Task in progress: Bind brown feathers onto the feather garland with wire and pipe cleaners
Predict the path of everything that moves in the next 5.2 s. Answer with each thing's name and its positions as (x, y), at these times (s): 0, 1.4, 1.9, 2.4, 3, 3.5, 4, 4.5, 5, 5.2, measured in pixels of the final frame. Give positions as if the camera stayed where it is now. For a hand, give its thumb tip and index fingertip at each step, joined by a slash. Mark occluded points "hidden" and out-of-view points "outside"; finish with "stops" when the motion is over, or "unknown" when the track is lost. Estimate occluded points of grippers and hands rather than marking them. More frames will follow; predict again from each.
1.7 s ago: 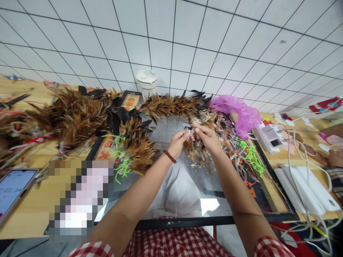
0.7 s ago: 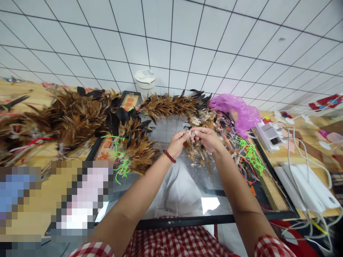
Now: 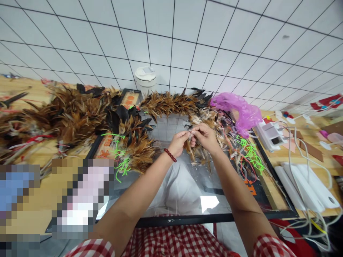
small bunch of brown feathers: (189, 140) (191, 139) (190, 139) (180, 137) (182, 137) (187, 133) (182, 135) stops
left hand: (193, 132)/(193, 136) (194, 134)/(193, 138) (196, 134)/(195, 140) (182, 126)/(182, 131) (184, 126)/(183, 132) (188, 128)/(189, 131) (183, 125)/(184, 132) stops
right hand: (192, 131)/(192, 134) (194, 134)/(195, 132) (192, 133)/(194, 135) (198, 137)/(194, 138) (195, 135)/(196, 136) (188, 135)/(193, 130) (198, 130)/(197, 129) (202, 137)/(199, 134) (194, 133)/(193, 133) (201, 130)/(198, 130)

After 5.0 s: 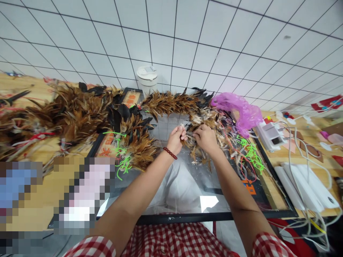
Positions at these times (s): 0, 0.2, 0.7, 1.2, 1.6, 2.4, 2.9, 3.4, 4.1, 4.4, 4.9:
small bunch of brown feathers: (183, 134) (183, 134) (185, 133) (187, 134) (187, 134) (188, 136) (190, 140) (187, 131) (197, 136) (206, 129) (197, 135)
left hand: (184, 124)/(184, 130) (184, 125)/(184, 130) (185, 125)/(185, 131) (186, 126)/(185, 131) (188, 127)/(188, 132) (191, 129)/(190, 133) (195, 132)/(194, 136) (183, 123)/(184, 124) (204, 131)/(201, 138) (192, 126)/(192, 127) (197, 126)/(197, 127)
right hand: (195, 133)/(194, 132) (202, 129)/(199, 129) (196, 129)/(197, 131) (191, 131)/(193, 134) (191, 132)/(193, 133) (192, 130)/(192, 131) (194, 131)/(193, 135) (193, 131)/(190, 132) (201, 132)/(198, 129) (216, 117)/(216, 123) (202, 129)/(203, 130)

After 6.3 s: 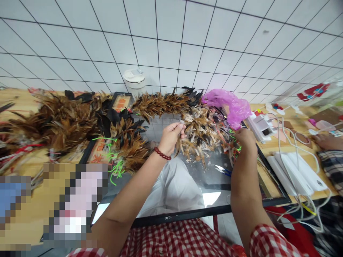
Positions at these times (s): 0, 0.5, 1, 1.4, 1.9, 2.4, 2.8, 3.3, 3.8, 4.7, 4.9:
small bunch of brown feathers: (181, 136) (183, 138) (184, 137) (180, 136) (182, 136) (183, 135) (176, 130) (179, 131) (178, 131) (174, 129) (177, 130)
neon green cord: (238, 145) (223, 118) (191, 131) (186, 125) (189, 127) (187, 127) (188, 124) (185, 124) (186, 126) (186, 127) (186, 129)
left hand: (184, 124)/(185, 128) (188, 126)/(188, 130) (188, 126)/(188, 131) (184, 123)/(184, 127) (186, 124)/(187, 129) (186, 125)/(187, 129) (181, 119)/(180, 125) (187, 125)/(184, 125) (183, 127)/(183, 128) (182, 124)/(177, 126) (184, 124)/(180, 127)
right hand: (236, 134)/(236, 134) (225, 120)/(225, 123) (190, 125)/(192, 128) (192, 123)/(191, 121) (194, 124)/(193, 126) (189, 127)/(188, 129) (190, 121)/(191, 124) (186, 124)/(186, 126) (188, 123)/(190, 125) (190, 124)/(192, 123) (188, 129)/(185, 125)

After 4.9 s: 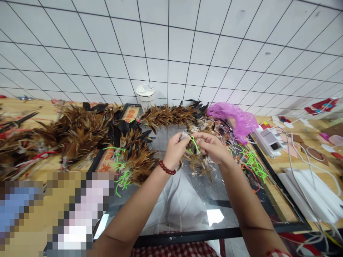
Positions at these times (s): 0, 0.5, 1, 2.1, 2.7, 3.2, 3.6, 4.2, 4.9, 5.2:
small bunch of brown feathers: (185, 142) (188, 148) (192, 154) (195, 147) (193, 148) (195, 154) (192, 147) (200, 149) (198, 151) (196, 143)
neon green cord: (194, 142) (197, 142) (199, 146) (200, 144) (201, 144) (203, 149) (199, 145) (203, 144) (199, 138) (197, 134)
right hand: (196, 142)/(193, 138) (202, 133)/(204, 136) (198, 145)/(191, 135) (202, 135)/(199, 132) (203, 133)/(200, 134) (200, 142)/(198, 141) (204, 147)/(203, 147) (204, 144)/(202, 148) (202, 146)/(199, 149) (209, 137)/(204, 132)

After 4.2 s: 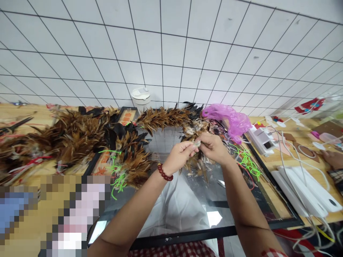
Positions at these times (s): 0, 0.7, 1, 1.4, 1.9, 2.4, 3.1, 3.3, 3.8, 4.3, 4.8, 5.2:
small bunch of brown feathers: (194, 150) (192, 152) (189, 144) (181, 147) (182, 150) (191, 152) (190, 151) (190, 147) stops
neon green cord: (197, 145) (192, 139) (190, 136) (183, 142) (191, 145) (193, 147) (192, 143) (192, 139) (191, 138) (188, 138) stops
left hand: (195, 146)/(197, 153) (191, 151)/(192, 153) (190, 139)/(192, 147) (184, 135)/(185, 138) (190, 140)/(190, 140) (193, 150)/(189, 155) (191, 144)/(192, 152) (189, 142)/(191, 149) (190, 142)/(192, 145) (194, 143)/(193, 143) (191, 142)/(191, 143) (187, 139)/(189, 136)
right hand: (198, 144)/(196, 148) (195, 147)/(193, 149) (200, 138)/(196, 133) (188, 142)/(188, 144) (191, 142)/(192, 144) (194, 144)/(194, 141) (194, 142)/(195, 145) (192, 145)/(193, 140) (193, 142)/(193, 144) (192, 145)/(190, 141) (190, 146)/(189, 142) (189, 143)/(189, 143)

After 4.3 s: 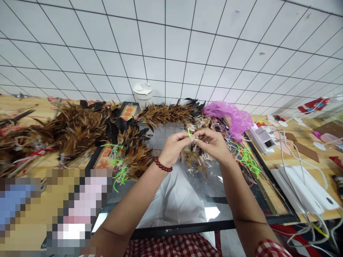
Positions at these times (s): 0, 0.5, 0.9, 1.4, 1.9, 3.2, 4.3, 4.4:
small bunch of brown feathers: (190, 143) (191, 143) (189, 142) (190, 142) (189, 141) (157, 147) (192, 154) (190, 153)
neon green cord: (190, 133) (189, 135) (189, 134) (189, 136) (188, 134) (151, 147) (186, 150) (185, 150)
left hand: (196, 139)/(195, 139) (192, 138)/(193, 139) (189, 134)/(191, 131) (190, 135)/(194, 132) (184, 132)/(186, 132) (201, 150)/(200, 147) unknown
right hand: (194, 140)/(192, 136) (191, 141)/(191, 137) (191, 138)/(191, 139) (192, 136)/(191, 137) (190, 137)/(192, 139) (157, 145)/(155, 142) (196, 154)/(196, 151) (193, 155)/(193, 152)

